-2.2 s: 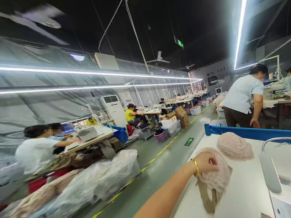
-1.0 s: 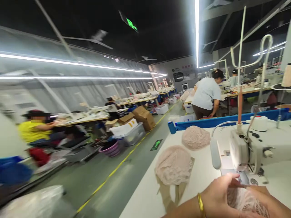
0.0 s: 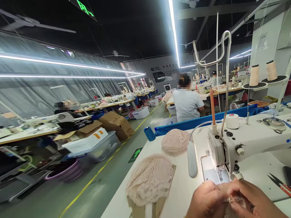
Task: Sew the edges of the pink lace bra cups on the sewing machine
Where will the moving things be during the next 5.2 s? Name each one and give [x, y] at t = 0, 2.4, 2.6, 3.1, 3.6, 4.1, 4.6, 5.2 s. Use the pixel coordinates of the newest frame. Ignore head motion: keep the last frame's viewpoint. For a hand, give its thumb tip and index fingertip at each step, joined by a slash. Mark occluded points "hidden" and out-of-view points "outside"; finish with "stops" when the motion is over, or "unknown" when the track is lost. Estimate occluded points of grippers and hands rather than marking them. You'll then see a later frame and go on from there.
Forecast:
pink lace bra cup with tan lining: [236, 205] [231, 211] [231, 208] [232, 203] [230, 199] [230, 198] [228, 192] [227, 191]
left hand: [226, 202]/[231, 202] [226, 206]/[222, 210] [221, 192]/[220, 191] [225, 196]/[223, 200] [223, 195]/[223, 193] [223, 192]/[223, 191] [226, 202]/[224, 195] [216, 194]/[219, 186]
right hand: [231, 200]/[231, 203] [228, 194]/[231, 205] [227, 184]/[226, 192] [233, 192]/[225, 190] [235, 189]/[226, 187] [235, 186]/[224, 181] [233, 199]/[227, 188] [232, 182]/[229, 186]

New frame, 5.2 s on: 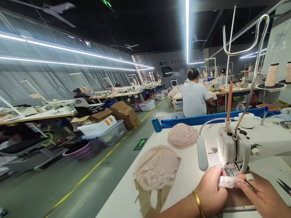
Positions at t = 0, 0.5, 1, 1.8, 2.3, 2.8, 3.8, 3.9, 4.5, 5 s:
pink lace bra cup with tan lining: [231, 189] [231, 187] [229, 188] [232, 186] [232, 187] [232, 187] [231, 189] [231, 192] [230, 189] [229, 183]
left hand: [219, 190]/[223, 183] [225, 187]/[226, 188] [224, 183]/[228, 187] [228, 189]/[224, 191] [230, 183]/[226, 190] unknown
right hand: [238, 181]/[233, 184] [237, 181]/[232, 182] [236, 185]/[231, 188] [237, 180]/[230, 172] [236, 179]/[229, 178] [237, 178]/[230, 174] [236, 185]/[237, 197] [235, 202]/[236, 204] [238, 216]/[238, 206] [239, 188]/[232, 185]

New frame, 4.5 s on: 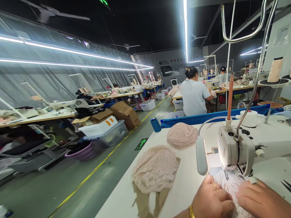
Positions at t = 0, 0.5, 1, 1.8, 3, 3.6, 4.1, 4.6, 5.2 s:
pink lace bra cup with tan lining: [232, 191] [231, 184] [231, 184] [231, 184] [228, 184] [226, 181] [226, 179] [237, 195] [237, 198]
left hand: [235, 207]/[229, 208] [229, 195]/[228, 196] [226, 192]/[227, 189] [233, 207]/[228, 208] [225, 187]/[228, 191] [223, 183]/[225, 186] [223, 188]/[219, 182] [221, 197]/[222, 196] [233, 204]/[228, 198]
right hand: outside/[241, 209] [242, 191]/[234, 187] [241, 182]/[229, 179] [238, 217]/[240, 211] [238, 194]/[231, 187] [238, 191]/[229, 179] [238, 186]/[230, 176] unknown

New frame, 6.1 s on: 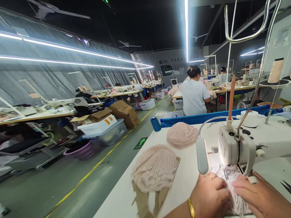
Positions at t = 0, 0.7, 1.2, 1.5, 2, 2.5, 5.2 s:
pink lace bra cup with tan lining: [234, 189] [227, 180] [227, 181] [227, 181] [208, 204] [215, 207] [227, 199]
left hand: [229, 203]/[224, 197] [229, 197]/[227, 198] [224, 182]/[224, 187] [224, 187]/[223, 171] [211, 180]/[212, 177] [221, 199]/[215, 195] [229, 197]/[225, 193]
right hand: [249, 195]/[234, 195] [248, 197]/[235, 196] [247, 185]/[230, 180] [248, 186]/[233, 181] [228, 214]/[215, 198] unknown

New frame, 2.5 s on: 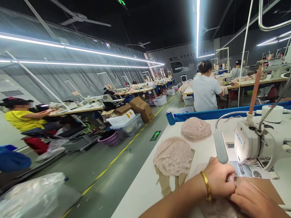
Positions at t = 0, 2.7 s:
pink lace bra cup with tan lining: [230, 194] [242, 188]
left hand: [235, 188]/[230, 183] [244, 187]/[239, 183]

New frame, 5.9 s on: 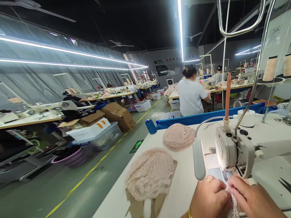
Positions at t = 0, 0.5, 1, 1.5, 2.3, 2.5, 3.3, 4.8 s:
pink lace bra cup with tan lining: [233, 202] [233, 199] [233, 198] [232, 197] [228, 192] [227, 190] [225, 193] [221, 183]
left hand: [233, 196]/[225, 199] [232, 195]/[225, 194] [234, 196]/[227, 190] [229, 200]/[222, 195] [221, 189]/[226, 187] [218, 182]/[224, 186] [232, 193]/[228, 193] [230, 204]/[229, 205]
right hand: [234, 187]/[231, 191] [241, 192]/[231, 189] [240, 187]/[230, 183] [243, 191]/[233, 188] [238, 185]/[229, 181] [234, 183]/[227, 183] [235, 187]/[233, 194] [244, 201]/[239, 206]

